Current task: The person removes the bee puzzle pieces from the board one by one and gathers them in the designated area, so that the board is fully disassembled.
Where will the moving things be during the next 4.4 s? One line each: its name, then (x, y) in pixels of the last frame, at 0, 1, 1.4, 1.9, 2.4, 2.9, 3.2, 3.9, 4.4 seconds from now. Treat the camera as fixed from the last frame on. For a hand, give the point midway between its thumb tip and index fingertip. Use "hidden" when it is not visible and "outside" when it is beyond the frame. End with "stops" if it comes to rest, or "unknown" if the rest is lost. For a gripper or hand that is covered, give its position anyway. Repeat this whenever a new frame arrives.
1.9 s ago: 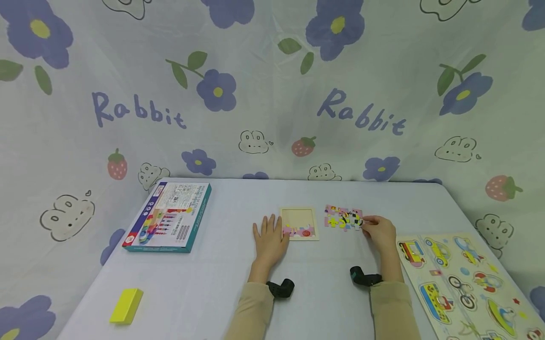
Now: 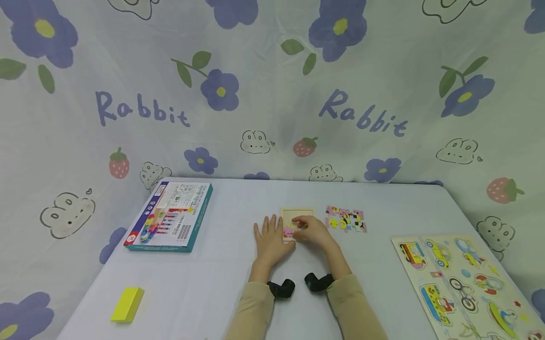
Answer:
pink corner puzzle piece: (288, 232) (289, 231) (290, 230) (297, 226) (324, 229) (331, 233) stops
right hand: (288, 230) (286, 231) (287, 229) (295, 221) (321, 224) (330, 232) (330, 232) (317, 222) (299, 224)

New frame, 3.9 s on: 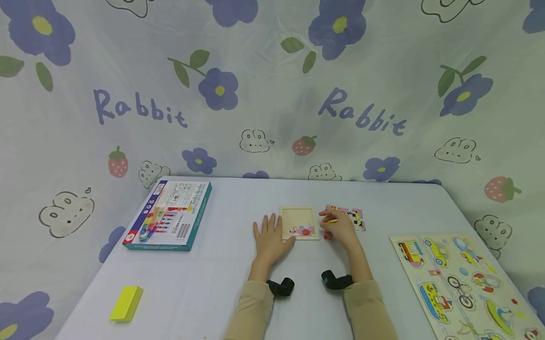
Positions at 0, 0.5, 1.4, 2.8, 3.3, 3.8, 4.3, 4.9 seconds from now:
pink flowery edge puzzle piece: (296, 231) (296, 231) (296, 231) (299, 228) (322, 227) (344, 227) (348, 233) (345, 235)
right hand: (316, 221) (298, 223) (293, 235) (297, 230) (320, 224) (340, 227) (348, 234) (336, 221)

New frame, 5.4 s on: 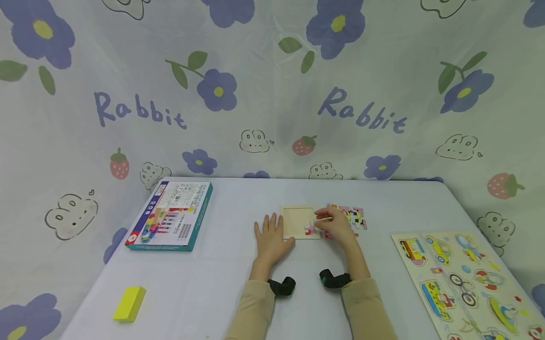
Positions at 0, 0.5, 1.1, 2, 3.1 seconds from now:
pink corner puzzle piece with red flower: (309, 230) (308, 230) (308, 229) (346, 217) (362, 233)
right hand: (312, 220) (303, 231) (302, 229) (334, 217) (363, 231)

